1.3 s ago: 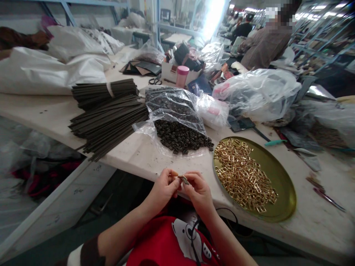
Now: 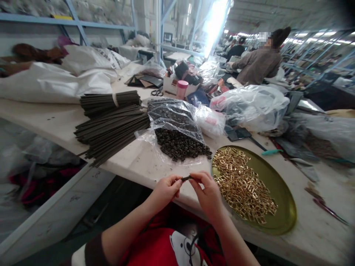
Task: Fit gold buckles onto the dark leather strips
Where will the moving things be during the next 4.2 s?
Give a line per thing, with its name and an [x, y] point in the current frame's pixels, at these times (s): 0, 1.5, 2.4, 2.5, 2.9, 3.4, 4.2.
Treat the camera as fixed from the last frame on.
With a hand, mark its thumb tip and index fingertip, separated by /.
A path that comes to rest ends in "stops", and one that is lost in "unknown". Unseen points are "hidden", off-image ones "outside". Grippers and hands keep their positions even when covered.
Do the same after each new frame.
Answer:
dark leather strip: [185, 179] [181, 193] [180, 198] [180, 195] [179, 202] [183, 205] [182, 200]
gold buckle: [182, 179] [185, 189] [186, 195] [185, 195] [189, 198] [194, 203] [196, 208]
left hand: [183, 180]/[184, 185] [182, 198]/[183, 173] [183, 202]/[184, 181] [182, 202]/[184, 181] [180, 206]/[186, 184] [182, 211]/[183, 187] [183, 209]/[190, 192]
right hand: [192, 180]/[190, 178] [183, 193]/[181, 185] [189, 197]/[186, 191] [188, 195]/[185, 192] [185, 203]/[180, 202] [190, 204]/[188, 204] [189, 207]/[183, 199]

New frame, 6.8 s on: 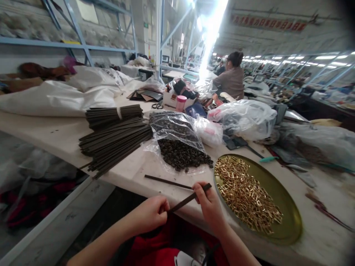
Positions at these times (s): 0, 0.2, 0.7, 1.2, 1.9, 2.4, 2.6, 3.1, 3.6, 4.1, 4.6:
dark leather strip: [180, 205] [185, 190] [177, 185] [191, 193] [205, 203] [169, 178] [195, 206] [192, 212] [193, 202] [194, 211] [194, 214]
small dark leather loop: hidden hidden hidden [201, 178] [260, 199] [218, 201] [203, 202] [196, 207] [202, 202] [200, 207] [196, 212]
left hand: [164, 216]/[169, 216] [183, 197]/[187, 197] [183, 180]/[185, 179] [194, 194]/[196, 191] [167, 212]/[166, 214] [168, 186]/[163, 190] [198, 217]/[198, 206] [198, 211]/[195, 212] [193, 205]/[190, 209] [191, 215]/[189, 221] [194, 216]/[194, 227]
right hand: [196, 185]/[193, 189] [192, 174]/[189, 182] [189, 170]/[189, 171] [200, 180]/[201, 186] [259, 199]/[260, 203] [204, 213]/[198, 213] [208, 206]/[200, 212] [194, 201]/[197, 213] [204, 201]/[200, 196] [203, 208]/[199, 200] [199, 215]/[196, 208]

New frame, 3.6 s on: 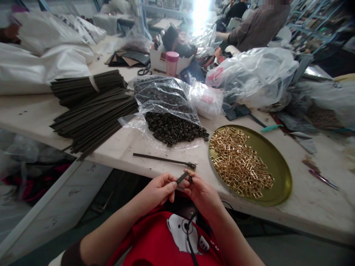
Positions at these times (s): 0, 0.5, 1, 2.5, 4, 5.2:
dark leather strip: [180, 180] [180, 188] [180, 191] [187, 167] [176, 178] [178, 179]
small dark leather loop: [190, 179] [186, 184] [182, 189] [179, 172] hidden hidden
left hand: [179, 183]/[176, 187] [176, 192]/[175, 197] [179, 194]/[179, 203] [181, 172]/[186, 169] [179, 184]/[177, 189] [179, 183]/[176, 190]
right hand: [191, 177]/[188, 172] [190, 184]/[186, 177] [184, 192]/[182, 185] [202, 158]/[197, 161] [180, 183]/[180, 184] [182, 184]/[181, 180]

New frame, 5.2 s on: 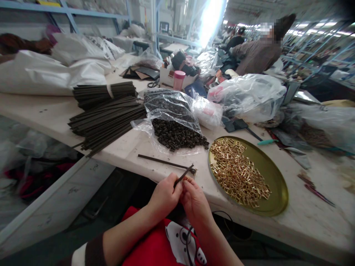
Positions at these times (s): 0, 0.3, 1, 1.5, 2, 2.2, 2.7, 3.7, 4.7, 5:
gold buckle: [186, 179] [184, 179] [183, 183] [184, 182] [186, 181] [185, 181] [187, 180] [181, 184] stops
right hand: [184, 182]/[183, 179] [183, 186]/[185, 181] [184, 186]/[183, 183] [186, 184]/[185, 184] [185, 185]/[185, 185] [185, 185]/[186, 187] [190, 181]/[191, 184] [183, 184]/[186, 179] [182, 181]/[179, 183] [184, 185]/[183, 184]

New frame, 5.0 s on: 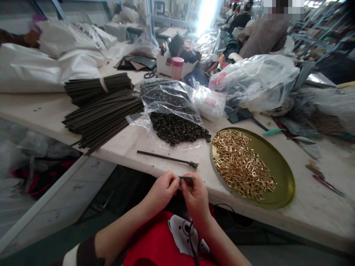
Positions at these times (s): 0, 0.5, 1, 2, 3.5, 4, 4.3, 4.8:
dark leather strip: [185, 179] [178, 190] [174, 188] [180, 192] [180, 193] [177, 193] [179, 190] [180, 191]
left hand: [180, 178]/[177, 186] [178, 180]/[175, 187] [177, 181]/[175, 187] [181, 184]/[180, 190] [180, 185]/[180, 191] [179, 185]/[178, 190] [179, 187]/[182, 189] [181, 187]/[184, 192]
right hand: [184, 181]/[183, 180] [183, 194]/[174, 187] [180, 192]/[174, 185] [184, 183]/[183, 184] [184, 188]/[184, 184] [181, 194]/[176, 188] [182, 191]/[177, 186] [182, 194]/[182, 193]

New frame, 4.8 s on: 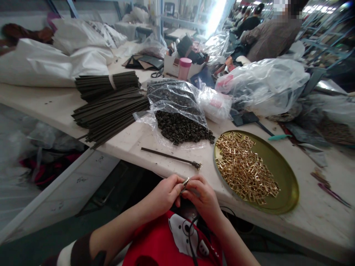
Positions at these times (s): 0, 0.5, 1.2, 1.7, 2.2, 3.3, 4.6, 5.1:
dark leather strip: [183, 188] [184, 186] [184, 179] [187, 184] [182, 183] [187, 182] [187, 182] [195, 168]
gold buckle: [186, 182] [185, 182] [187, 177] [187, 183] [185, 181] [189, 180] [188, 177] [194, 167]
left hand: [184, 185]/[187, 190] [183, 185]/[186, 191] [185, 182]/[186, 185] [187, 187]/[188, 191] [188, 184]/[186, 186] [191, 185]/[192, 187] [188, 178]/[188, 182] [190, 168]/[197, 164]
right hand: [184, 192]/[184, 191] [188, 190]/[188, 192] [191, 183]/[189, 182] [192, 188]/[194, 188] [190, 190]/[186, 187] [193, 191]/[188, 186] [193, 183]/[187, 180] [197, 170]/[193, 169]

